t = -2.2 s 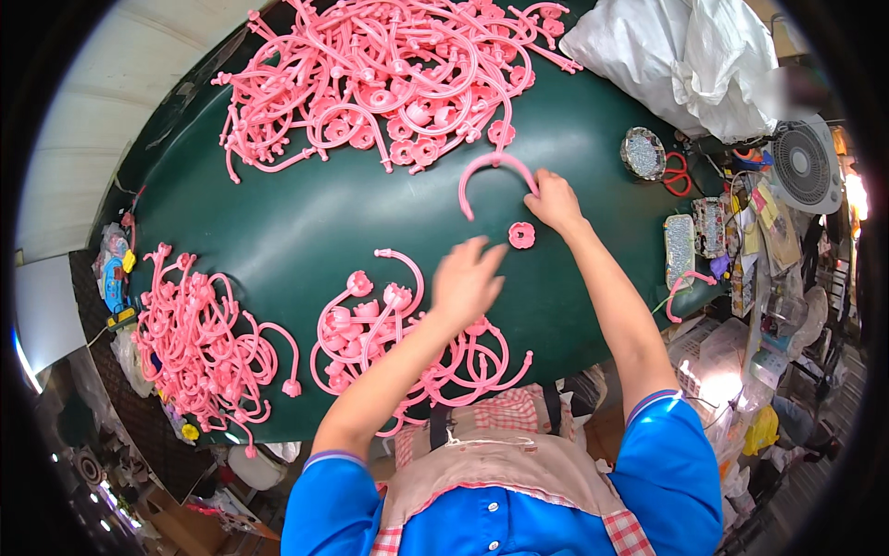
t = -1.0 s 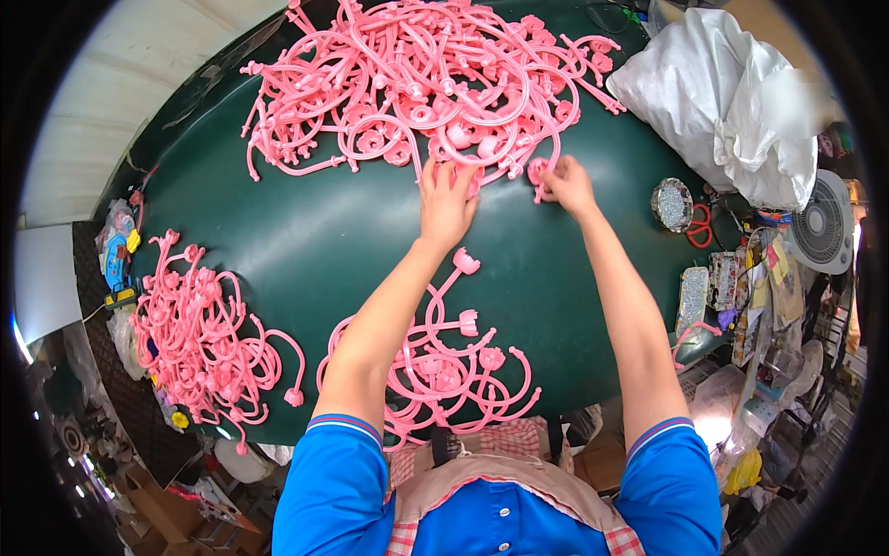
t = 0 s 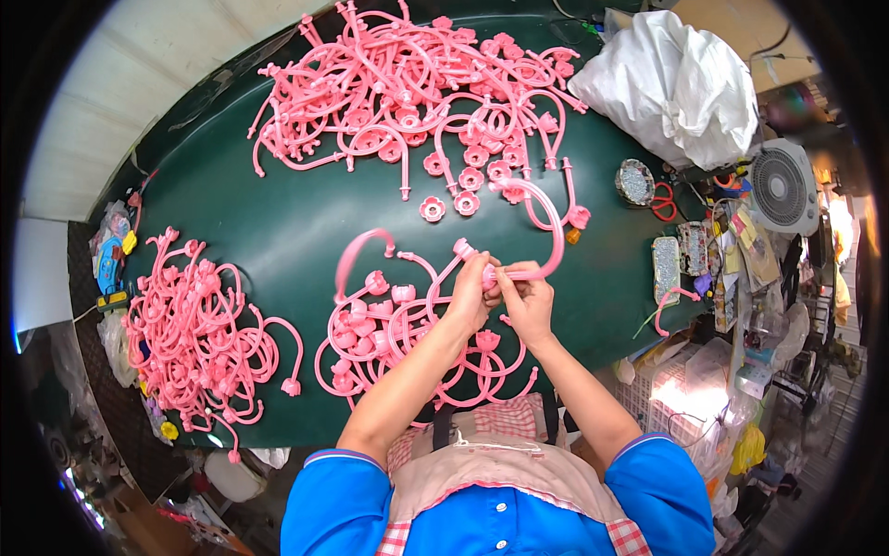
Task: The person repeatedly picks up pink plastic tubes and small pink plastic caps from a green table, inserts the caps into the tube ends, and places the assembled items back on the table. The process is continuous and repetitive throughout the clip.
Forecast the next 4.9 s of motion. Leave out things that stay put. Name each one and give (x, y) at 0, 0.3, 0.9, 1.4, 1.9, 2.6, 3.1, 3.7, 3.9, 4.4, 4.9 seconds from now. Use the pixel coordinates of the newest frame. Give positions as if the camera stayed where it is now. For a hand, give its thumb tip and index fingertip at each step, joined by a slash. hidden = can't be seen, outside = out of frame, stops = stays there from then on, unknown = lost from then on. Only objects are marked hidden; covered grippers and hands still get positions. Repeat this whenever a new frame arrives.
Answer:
curved pink tube: (556, 227) (520, 384) hidden hidden hidden hidden hidden hidden hidden hidden hidden
curved pink tube: (550, 227) (550, 227) (557, 171) (447, 308) hidden hidden hidden hidden hidden hidden hidden
pink flower-shaped cap: (432, 208) (432, 208) (439, 223) (425, 286) hidden hidden hidden hidden hidden hidden hidden
curved pink tube: hidden hidden hidden hidden hidden (554, 265) (460, 332) hidden hidden hidden hidden
pink flower-shaped cap: (467, 203) (467, 203) (467, 203) (467, 203) (467, 203) (493, 206) hidden hidden hidden hidden hidden
curved pink tube: hidden hidden hidden hidden hidden hidden hidden (585, 109) (662, 144) (546, 223) hidden
pink flower-shaped cap: hidden hidden hidden hidden hidden hidden hidden hidden (421, 239) (475, 263) hidden
left hand: (481, 252)/(494, 264) (459, 308)/(461, 296) (436, 212)/(443, 209) (372, 278)/(370, 277) (406, 313)/(404, 305) (498, 199)/(500, 202) (455, 275)/(457, 269) (429, 242)/(434, 220) (428, 240)/(425, 222) (459, 235)/(479, 242) (453, 233)/(452, 214)
right hand: (498, 277)/(499, 273) (521, 246)/(528, 231) (556, 192)/(557, 186) (468, 331)/(461, 307) (426, 317)/(398, 286) (550, 261)/(550, 248) (510, 266)/(510, 258) (565, 145)/(561, 147) (589, 162)/(581, 164) (488, 256)/(486, 253) (521, 185)/(521, 159)

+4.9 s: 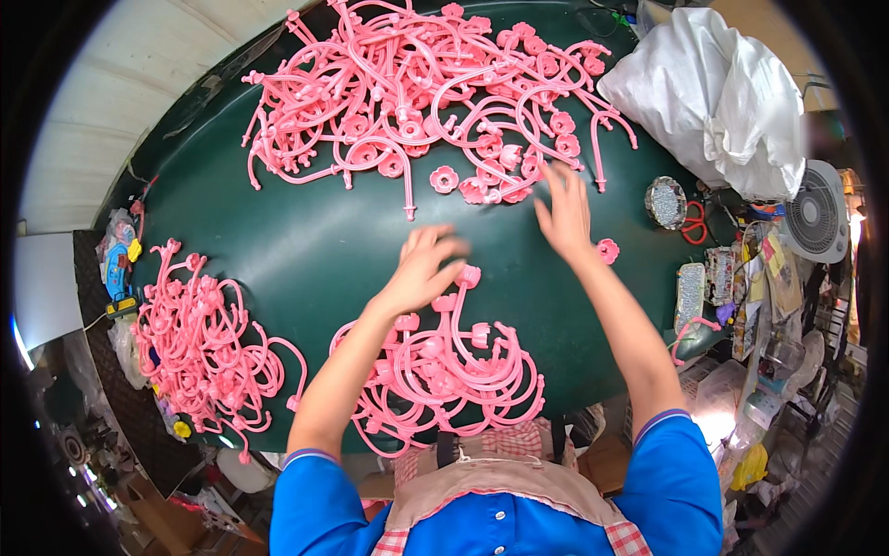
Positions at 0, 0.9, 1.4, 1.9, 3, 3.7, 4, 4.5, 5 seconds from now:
pile of capped pink tubes: (438, 373) (438, 373) (438, 373) (438, 373) (438, 373) (438, 373) (438, 373) (438, 373) (421, 360)
pink flower-shaped cap: (443, 178) (468, 250) hidden hidden hidden hidden hidden hidden hidden
curved pink tube: hidden hidden hidden hidden (598, 217) (538, 236) (572, 228) hidden hidden
pink flower-shaped cap: hidden hidden hidden hidden (470, 213) (490, 224) (494, 218) hidden hidden
curved pink tube: hidden hidden hidden hidden (433, 184) (420, 240) (435, 248) (484, 217) hidden
left hand: (461, 260)/(461, 238) (462, 222)/(485, 244) (427, 319)/(414, 314) (465, 226)/(479, 219) (489, 205)/(485, 206) (479, 205)/(486, 215) (472, 197)/(494, 208) (498, 279)/(500, 248) (474, 302)/(481, 278)
right hand: (541, 203)/(541, 174) (556, 290)/(547, 287) (568, 184)/(567, 168) (522, 260)/(521, 251) (538, 242)/(530, 234) (493, 257)/(494, 243) (510, 246)/(512, 231) (505, 253)/(497, 236) (479, 334)/(483, 322)

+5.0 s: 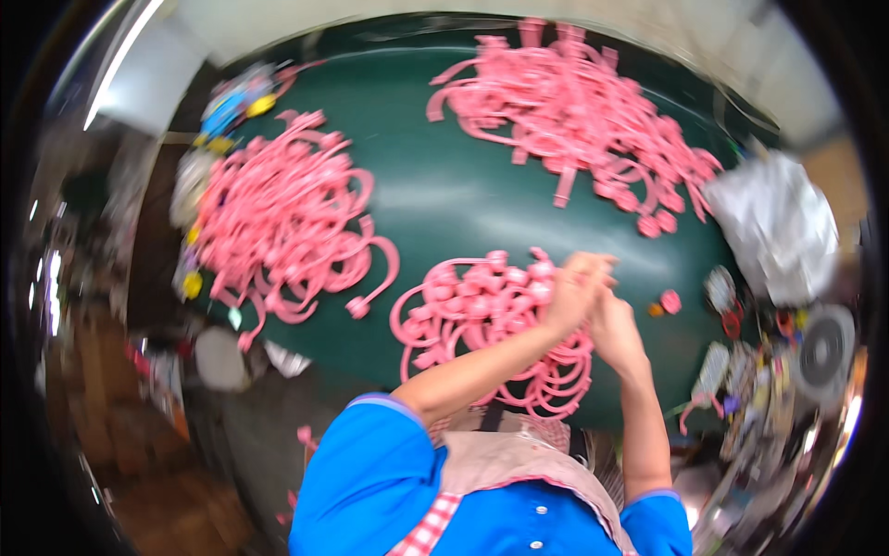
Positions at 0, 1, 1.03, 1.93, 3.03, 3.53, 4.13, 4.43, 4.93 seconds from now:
pile of capped pink tubes: (493, 327) (412, 270) (418, 266) (410, 263) stops
bunch of pink tubes: hidden (585, 107) (585, 107) (760, 166) (794, 280) hidden hidden hidden hidden
curved pink tube: hidden hidden hidden hidden hidden (712, 305) (615, 385) (532, 405) (532, 405)
pink flower-shaped cap: hidden hidden hidden hidden (623, 251) (593, 306) (604, 352) (532, 390) (532, 390)
pink flower-shaped cap: (670, 300) (670, 300) (670, 300) (670, 300) (670, 300) (670, 300) (670, 300) (670, 300) (569, 306)
left hand: (601, 269)/(607, 258) (382, 251)/(383, 236) (408, 224)/(407, 209) (591, 226)/(594, 213) (606, 290)/(621, 282) (584, 289)/(587, 289) (584, 319)/(588, 333) (542, 351)/(553, 324) (575, 288)/(582, 300)
right hand: (588, 299)/(589, 296) (540, 167)/(554, 161) (567, 144)/(591, 133) (769, 141)/(769, 128) (788, 305)/(776, 313) (705, 328)/(702, 320) (613, 393)/(611, 385) (610, 367)/(622, 351) (633, 343)/(639, 330)

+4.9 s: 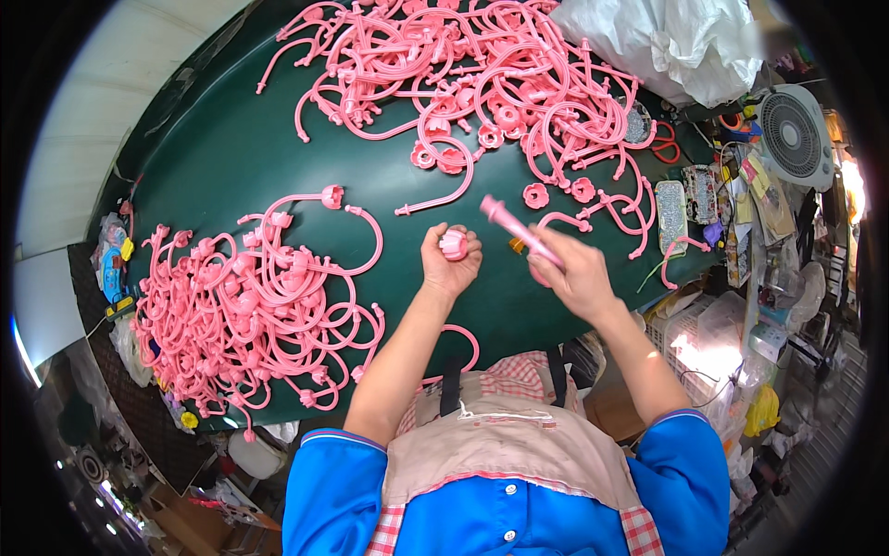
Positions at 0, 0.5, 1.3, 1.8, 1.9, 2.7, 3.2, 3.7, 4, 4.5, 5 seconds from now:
small orange plastic piece: (517, 245) (517, 245) (675, 406) hidden hidden hidden hidden hidden hidden hidden hidden
pink flower-shaped cap: (453, 245) (409, 326) hidden hidden hidden hidden hidden hidden hidden hidden hidden
curved pink tube: (528, 239) (446, 352) hidden hidden hidden hidden hidden hidden hidden hidden hidden
curved pink tube: (549, 220) (549, 220) (549, 220) (549, 220) (549, 220) (600, 208) (465, 357) (465, 357) (465, 357) hidden hidden
pink flower-shaped cap: hidden hidden hidden hidden hidden (478, 212) (478, 243) (477, 279) (477, 279) (477, 279) hidden
curved pink tube: hidden hidden hidden hidden hidden (519, 166) (519, 166) (537, 176) (537, 183) hidden hidden
pink flower-shaped cap: hidden hidden hidden hidden hidden (501, 188) (501, 188) (468, 219) (486, 244) hidden hidden
curved pink tube: hidden hidden hidden hidden hidden (448, 149) (448, 149) (448, 149) (435, 211) (480, 239) (480, 239)
curved pink tube: hidden hidden hidden hidden hidden hidden hidden hidden hidden (633, 209) (598, 238)
pink flower-shaped cap: hidden hidden hidden hidden hidden (568, 200) (568, 200) (568, 200) (568, 200) (568, 200) (525, 222)
left hand: (448, 222)/(463, 229) (412, 289)/(418, 311) (431, 345)/(446, 314) (409, 330)/(422, 316) (421, 322)/(431, 296) (454, 193)/(465, 194) (450, 276)/(450, 270) (468, 201)/(471, 202) (478, 216)/(493, 227) (513, 270)/(513, 253) (526, 208)/(529, 213)
right hand: (535, 254)/(536, 234) (473, 311)/(469, 290) (679, 411)/(680, 401) (614, 315)/(612, 307) (589, 287)/(592, 275) (541, 233)/(536, 230) (501, 241)/(510, 240) (509, 226)/(509, 231) (500, 241)/(504, 237) (617, 224)/(624, 214) (588, 240)/(593, 228)

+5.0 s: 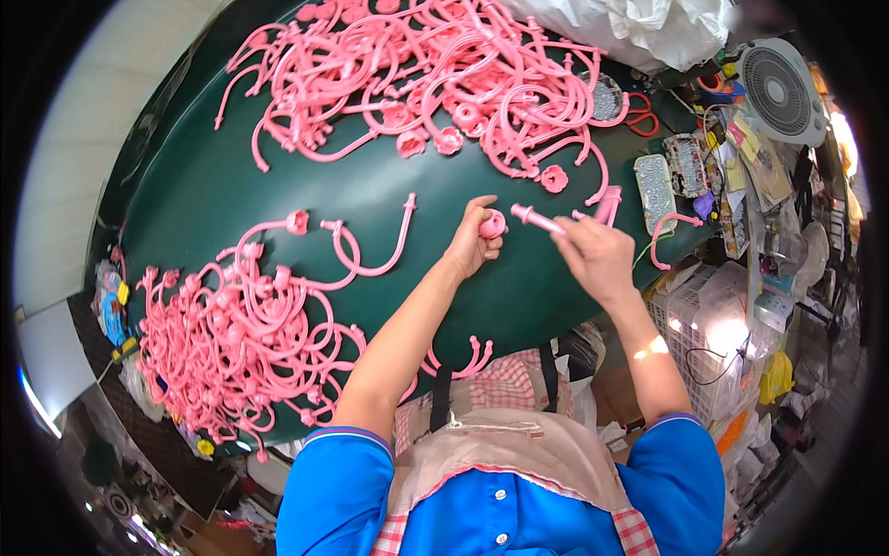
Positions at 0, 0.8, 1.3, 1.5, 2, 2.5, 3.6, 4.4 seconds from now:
curved pink tube: (369, 271) (369, 271) (369, 271) (369, 271) (369, 271) (449, 264) (490, 273) hidden
curved pink tube: (569, 231) (466, 337) (466, 337) (466, 337) (466, 337) hidden hidden hidden
pink flower-shaped cap: (490, 224) (437, 318) (437, 318) (437, 318) (437, 318) (437, 318) (437, 318) hidden
curved pink tube: hidden (521, 264) (551, 294) (508, 301) (473, 301) hidden hidden hidden
pink flower-shaped cap: hidden hidden hidden (485, 250) (426, 273) hidden hidden hidden
left hand: (490, 208)/(496, 212) (437, 226)/(424, 213) (465, 235)/(464, 217) (489, 261)/(487, 249) (422, 254)/(437, 264) (453, 164)/(437, 143) (434, 227)/(440, 212) (472, 193)/(463, 164)
right hand: (556, 236)/(560, 222) (532, 272)/(533, 255) (569, 247)/(561, 249) (523, 253)/(514, 255) (475, 301)/(476, 299) (468, 251)/(480, 271) (482, 278)/(482, 265) (531, 135)/(531, 135)

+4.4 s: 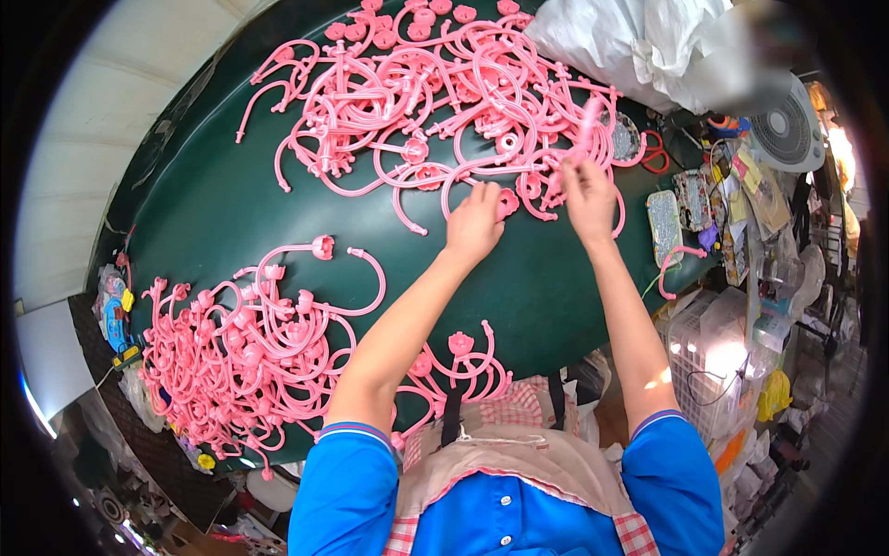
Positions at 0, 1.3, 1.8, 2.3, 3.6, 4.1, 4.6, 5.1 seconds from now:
curved pink tube: hidden (629, 117) (522, 269) hidden hidden hidden hidden hidden
pink flower-shaped cap: hidden (503, 218) (479, 273) (427, 318) (428, 319) hidden hidden hidden
curved pink tube: hidden hidden hidden hidden (517, 160) (436, 223) hidden hidden
left hand: (500, 225)/(494, 196) (508, 224)/(502, 196) (461, 224)/(490, 228) (421, 321)/(407, 313) (454, 207)/(448, 187) (452, 173)/(472, 190) (382, 94)/(412, 95) (439, 173)/(428, 159)
right hand: (563, 174)/(563, 173) (620, 138)/(600, 130) (539, 288)/(520, 285) (494, 239)/(504, 233) (541, 162)/(540, 161) (473, 215)/(472, 204) (448, 245)/(450, 213) (517, 241)/(512, 230)

